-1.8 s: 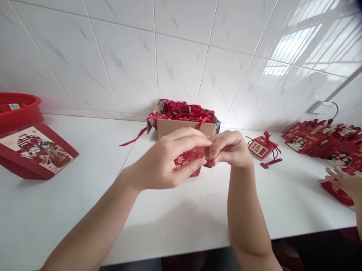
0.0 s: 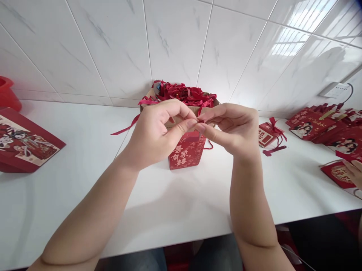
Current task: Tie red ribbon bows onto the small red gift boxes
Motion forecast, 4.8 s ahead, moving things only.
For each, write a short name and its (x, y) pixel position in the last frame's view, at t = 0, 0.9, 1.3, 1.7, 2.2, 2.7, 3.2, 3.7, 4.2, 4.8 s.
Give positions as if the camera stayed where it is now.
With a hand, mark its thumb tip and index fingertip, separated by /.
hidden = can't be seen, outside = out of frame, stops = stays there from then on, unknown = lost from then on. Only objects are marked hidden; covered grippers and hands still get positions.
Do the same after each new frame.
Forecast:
red gift box with gold characters: (187, 151) (187, 151) (186, 151) (194, 152) (195, 153) (194, 154) (194, 154) (194, 155) (195, 156) (190, 159)
red ribbon loop: (197, 126) (201, 130) (200, 135) (210, 137) (212, 134) (199, 142) (198, 143) (197, 142) (195, 140) (194, 140)
left hand: (195, 119)/(193, 128) (200, 123)/(198, 130) (182, 142)/(178, 118) (190, 140)/(194, 116) (195, 140)/(196, 141) (193, 139)/(195, 141) (194, 140)/(196, 142) (200, 149)/(196, 145) (193, 144)/(198, 142) (195, 136)/(191, 140)
right hand: (196, 130)/(202, 126) (207, 136)/(206, 128) (201, 119)/(202, 119) (226, 125)/(227, 128) (228, 123)/(229, 125) (200, 144)/(201, 143) (201, 142)/(202, 143) (200, 142)/(205, 140) (200, 142)/(205, 141) (198, 145)/(203, 144)

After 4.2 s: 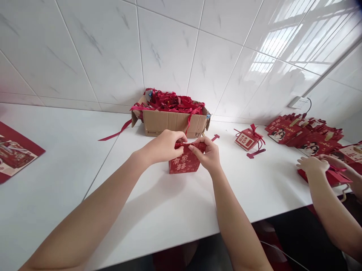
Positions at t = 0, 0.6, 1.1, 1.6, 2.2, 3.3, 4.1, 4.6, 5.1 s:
red gift box with gold characters: (185, 159) (181, 161) (182, 153) (177, 156) (185, 147) (180, 151) (179, 151) (178, 151) (177, 158)
red ribbon loop: (186, 145) (184, 144) (173, 135) (183, 138) (183, 141) (181, 147) (180, 147) (180, 148) (179, 151)
left hand: (184, 148)/(188, 146) (185, 140)/(182, 144) (170, 125)/(172, 127) (184, 125)/(188, 128) (184, 138)/(182, 143) (173, 149)/(167, 157) (171, 149)/(171, 158) (171, 151)/(168, 159) (171, 152)/(170, 162)
right hand: (189, 146)/(194, 145) (188, 148)/(192, 148) (193, 147)/(195, 149) (187, 150)/(188, 151) (185, 155)/(183, 160) (184, 155)/(180, 160) (183, 155)/(180, 160) (182, 156)/(179, 161) (183, 156)/(180, 158)

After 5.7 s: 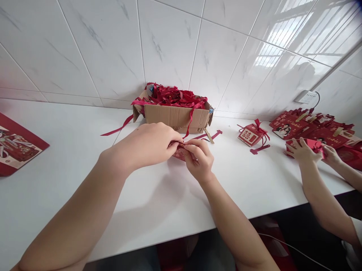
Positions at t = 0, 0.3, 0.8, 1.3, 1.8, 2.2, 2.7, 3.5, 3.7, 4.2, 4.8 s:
red gift box with gold characters: (180, 152) (178, 154) (177, 160) (176, 159) (177, 160) (177, 161) (180, 160) stops
red ribbon loop: (181, 145) (177, 146) (177, 145) (179, 144) (179, 146) (181, 145) (189, 141) (189, 137) (188, 136) (187, 136) (184, 138)
left hand: (174, 145)/(175, 154) (176, 154)/(172, 157) (171, 144)/(170, 151) (165, 147)/(165, 153) (168, 145)/(168, 154) (170, 145)/(172, 153) (175, 142)/(183, 147) (183, 140)/(187, 128) (181, 140)/(185, 123) (182, 140)/(186, 130) (179, 141)/(187, 131)
right hand: (186, 147)/(184, 151) (183, 148)/(184, 149) (180, 148)/(183, 146) (180, 149)/(179, 147) (177, 152)/(179, 148) (177, 152)/(178, 150) (182, 148)/(183, 145) (185, 144)/(186, 143) stops

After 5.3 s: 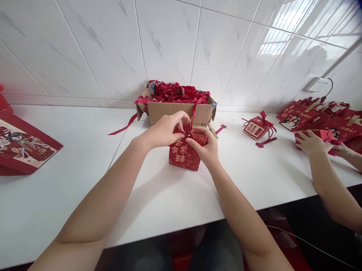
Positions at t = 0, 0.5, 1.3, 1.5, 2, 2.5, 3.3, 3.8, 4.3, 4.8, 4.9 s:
red gift box with gold characters: (185, 152) (188, 135) (239, 125) stops
red ribbon loop: (187, 129) (192, 111) (250, 107) stops
red ribbon with flower tab: hidden (166, 141) (166, 141) (178, 137) (177, 137) (182, 117) hidden hidden (178, 89) (175, 83) (172, 85)
left hand: (184, 135)/(188, 124) (179, 120)/(178, 104) (166, 138)/(176, 134) (168, 145)/(180, 137) (173, 140)/(177, 139) (189, 112)/(185, 117) (185, 103)/(184, 114) (189, 108)/(190, 110) (187, 102)/(187, 99) (185, 99)/(178, 96) (184, 100)/(174, 97)
right hand: (187, 139)/(193, 130) (196, 137)/(199, 129) (224, 136)/(230, 132) (222, 137)/(225, 132) (222, 138)/(230, 131) (212, 124)/(212, 123) (191, 113)/(190, 119) (194, 111)/(195, 118) (194, 100)/(193, 100) (182, 101)/(189, 101) (181, 105)/(185, 100)

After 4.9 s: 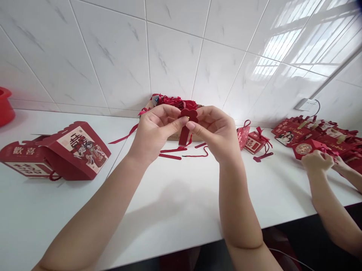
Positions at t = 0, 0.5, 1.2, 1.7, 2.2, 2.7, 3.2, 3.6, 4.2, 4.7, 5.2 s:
red ribbon with flower tab: (188, 118) (205, 113) (217, 112) (183, 168) (188, 172) (180, 173) (173, 176) (175, 175) (175, 182) (177, 182) (178, 177)
red gift box with couple illustration: (78, 151) (78, 151) (125, 153) (175, 165) (171, 176) (169, 178) (169, 183) (169, 185) (167, 187) (168, 190) (168, 190)
left hand: (190, 120)/(181, 116) (146, 121)/(144, 120) (118, 149)/(101, 127) (167, 161)/(170, 148) (167, 167)/(165, 154) (165, 166)/(165, 156) (169, 170)/(169, 167) (170, 172)/(170, 171) (170, 179)/(171, 179) stops
right hand: (188, 125)/(191, 119) (206, 115)/(206, 108) (216, 113)/(218, 107) (187, 165)/(180, 169) (190, 170)/(187, 173) (185, 170)/(177, 174) (178, 171)/(169, 176) (179, 172)/(171, 176) (181, 177)/(173, 184) (180, 180)/(178, 182) (181, 180)/(181, 170)

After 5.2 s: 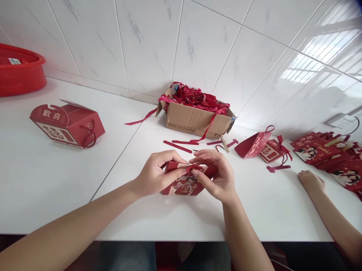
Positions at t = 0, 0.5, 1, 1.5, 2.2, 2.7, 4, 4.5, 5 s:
red ribbon with flower tab: (193, 169) (192, 167) (192, 168) (193, 168) (192, 169) (198, 155) (202, 153) (202, 155) (201, 158)
red gift box with couple illustration: (184, 180) (185, 181) (185, 184) (186, 183) (185, 183) (192, 169) (192, 166) (195, 168) (196, 170)
left hand: (188, 169)/(187, 169) (183, 171)/(185, 169) (183, 170)/(188, 170) (183, 171)/(188, 169) (184, 171)/(189, 170) (199, 180)/(190, 180) (182, 163)/(176, 163) (188, 169)/(182, 173) (190, 178)/(179, 182)
right hand: (195, 172)/(199, 163) (193, 170)/(198, 165) (192, 171)/(195, 168) (193, 170)/(195, 170) (196, 170)/(191, 168) (201, 157)/(200, 158) (203, 155)/(203, 159) stops

